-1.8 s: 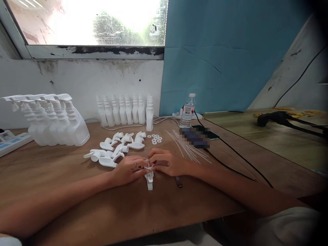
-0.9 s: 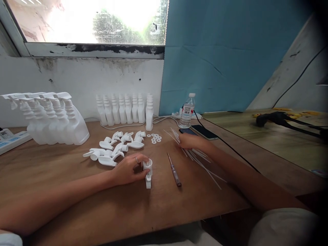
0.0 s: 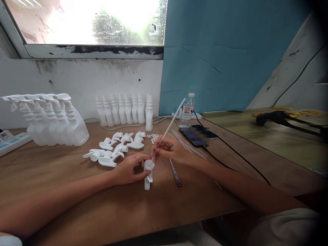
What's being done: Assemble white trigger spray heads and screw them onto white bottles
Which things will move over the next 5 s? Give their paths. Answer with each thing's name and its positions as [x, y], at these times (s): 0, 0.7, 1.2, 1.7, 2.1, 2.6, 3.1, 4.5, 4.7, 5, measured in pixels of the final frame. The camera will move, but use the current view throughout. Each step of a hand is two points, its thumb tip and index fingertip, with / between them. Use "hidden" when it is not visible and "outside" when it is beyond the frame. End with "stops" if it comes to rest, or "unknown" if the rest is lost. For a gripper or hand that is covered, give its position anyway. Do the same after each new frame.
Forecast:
white trigger spray head: [148, 176] [148, 176] [148, 176] [148, 176] [148, 174] [145, 159] [188, 64] [292, 27] [280, 29] [208, 57]
thin white dip tube: [170, 126] [184, 140] [184, 148] [174, 133] [167, 134] hidden hidden [188, 70] [185, 72] [175, 84]
white plastic bottle: [149, 115] [149, 115] [149, 115] [149, 115] [149, 115] [149, 115] [149, 116] [139, 109] [139, 109] [149, 118]
left hand: [148, 172]/[151, 161] [148, 172]/[151, 161] [148, 172]/[151, 162] [148, 172]/[152, 162] [149, 169]/[150, 160] [148, 147]/[148, 140] [151, 103]/[146, 101] [136, 118]/[137, 109] [136, 118]/[138, 109] [145, 124]/[148, 119]
right hand: [156, 150]/[158, 149] [156, 156]/[153, 157] [155, 159]/[151, 161] [149, 159]/[155, 162] [149, 158]/[151, 161] [155, 151]/[143, 148] [176, 78]/[184, 58] [244, 37]/[255, 34] [238, 40]/[248, 40] [184, 69]/[184, 69]

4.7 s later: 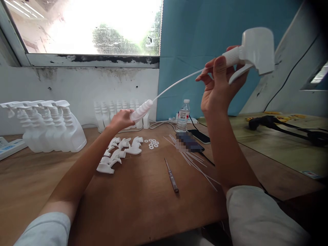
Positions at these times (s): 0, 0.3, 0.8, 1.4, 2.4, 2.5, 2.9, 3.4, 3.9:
white trigger spray head: [255, 50] [197, 69] [146, 105] [140, 113] [136, 111] stops
thin white dip tube: [178, 82] [169, 92] hidden hidden hidden hidden hidden hidden hidden
white plastic bottle: [137, 115] [146, 124] [140, 149] [136, 148] [136, 151] stops
left hand: [133, 124]/[136, 115] [142, 130]/[145, 124] [135, 107]/[134, 104] [144, 123]/[141, 111] [134, 110]/[138, 108] unknown
right hand: [221, 57]/[230, 57] [177, 80]/[177, 79] [136, 117]/[138, 118] [129, 126]/[135, 119] [132, 124]/[131, 122] [132, 123]/[131, 122] [132, 125]/[132, 122] [134, 123]/[131, 123] [132, 124]/[130, 126]

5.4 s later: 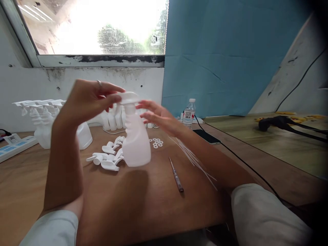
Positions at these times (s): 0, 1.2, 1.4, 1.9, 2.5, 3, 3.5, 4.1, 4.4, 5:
white trigger spray head: [128, 98] [80, 102] stops
white plastic bottle: [136, 142] [90, 131] stops
white trigger spray head: hidden [138, 149] [138, 149] [138, 148] [148, 156] [151, 163] stops
small white ring washer: hidden hidden hidden hidden [156, 135] [151, 157] [151, 158] [151, 158] [150, 158] hidden
left hand: [122, 100]/[123, 91] [83, 100]/[78, 99] [86, 90]/[83, 91] [138, 146]/[141, 142] [148, 157]/[148, 154] [149, 166]/[148, 158] [150, 168]/[152, 162] [150, 168]/[151, 162] [150, 168]/[151, 163] [149, 168]/[150, 160]
right hand: [144, 114]/[138, 106] [195, 77]/[196, 70] [183, 88]/[182, 87] [163, 141]/[158, 138] [154, 139]/[155, 138] [157, 158]/[151, 159] [157, 164]/[152, 163] [156, 163]/[152, 164] [155, 161]/[152, 163] [157, 155]/[152, 152]

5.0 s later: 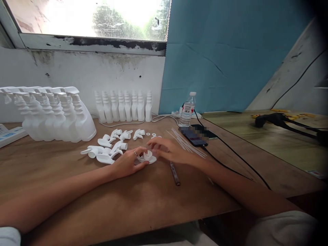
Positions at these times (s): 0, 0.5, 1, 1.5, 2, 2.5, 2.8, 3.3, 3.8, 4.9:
white trigger spray head: [148, 158] [147, 158] [147, 159] [147, 158] [146, 159] [148, 160] [151, 159] [152, 158] [149, 157] [183, 115]
thin white dip tube: hidden [191, 147] [173, 124] [170, 129] [137, 128] [150, 125] [151, 123] [145, 121] [145, 118] [176, 64]
white plastic bottle: [100, 109] [100, 109] [100, 109] [100, 109] [100, 109] [100, 109] [100, 109] [100, 105] [99, 105] [116, 76]
left hand: [146, 162]/[147, 154] [147, 162]/[150, 154] [147, 162]/[149, 152] [147, 163]/[150, 150] [147, 162]/[148, 155] [143, 150]/[146, 143] [123, 112]/[121, 109] [108, 117]/[102, 108] [107, 117]/[105, 113] [114, 92]/[102, 69]
right hand: [154, 148]/[149, 145] [192, 148]/[196, 150] [173, 130]/[175, 133] [154, 144]/[153, 146] [147, 150]/[151, 154] [149, 151]/[152, 155] [152, 149]/[155, 154] [151, 154]/[152, 155] [149, 163]/[150, 153] [178, 115]/[178, 107]

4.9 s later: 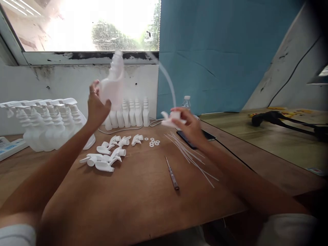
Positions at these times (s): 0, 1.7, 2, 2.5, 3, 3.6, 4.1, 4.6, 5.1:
white trigger spray head: [173, 121] [230, 55] [195, 70] [142, 102] [138, 109] [139, 108] [139, 110] [139, 111] [140, 112]
thin white dip tube: [166, 74] [188, 89] [176, 99] hidden hidden hidden hidden hidden hidden
white plastic bottle: [112, 87] [143, 147] [146, 148] [144, 150] [144, 151] [142, 151] [140, 152] stops
left hand: [111, 101]/[99, 81] [138, 161]/[134, 148] [139, 163]/[135, 149] [138, 166]/[135, 148] [140, 167]/[141, 147] [123, 129]/[122, 112] [140, 109]/[141, 104] [139, 109]/[140, 106] [138, 110]/[139, 107]
right hand: [172, 120]/[172, 112] [221, 63]/[230, 44] [200, 75]/[194, 68] [156, 119]/[146, 122] [156, 119]/[152, 104] [144, 120]/[137, 121] [142, 124]/[138, 120] [137, 124]/[137, 123] [137, 125]/[136, 125]

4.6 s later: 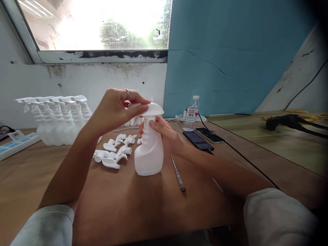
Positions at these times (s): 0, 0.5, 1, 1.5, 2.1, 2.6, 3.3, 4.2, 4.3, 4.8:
white trigger spray head: [149, 109] [150, 110] [151, 110] [149, 110] [98, 89] [94, 99] stops
white plastic bottle: [149, 152] [149, 153] [149, 153] [150, 153] [107, 118] [102, 127] stops
white trigger spray head: [111, 163] [111, 163] [111, 163] [111, 163] [111, 163] [111, 163] [111, 163] [118, 160] [122, 159] [146, 165]
left hand: [149, 107]/[150, 104] [148, 108]/[148, 105] [149, 108]/[148, 107] [144, 106]/[142, 104] [100, 87]/[95, 84] [96, 96]/[93, 95] [93, 84]/[90, 83] [119, 166]/[126, 151] [125, 163]/[130, 150] [148, 172]/[150, 162]
right hand: [147, 122]/[145, 121] [146, 123]/[145, 123] [143, 133]/[138, 126] [140, 132]/[133, 122] [185, 89]/[183, 70] [204, 78]/[206, 58] [175, 111]/[172, 109] [161, 143]/[159, 145] [161, 142]/[160, 144] [155, 147]/[152, 148]

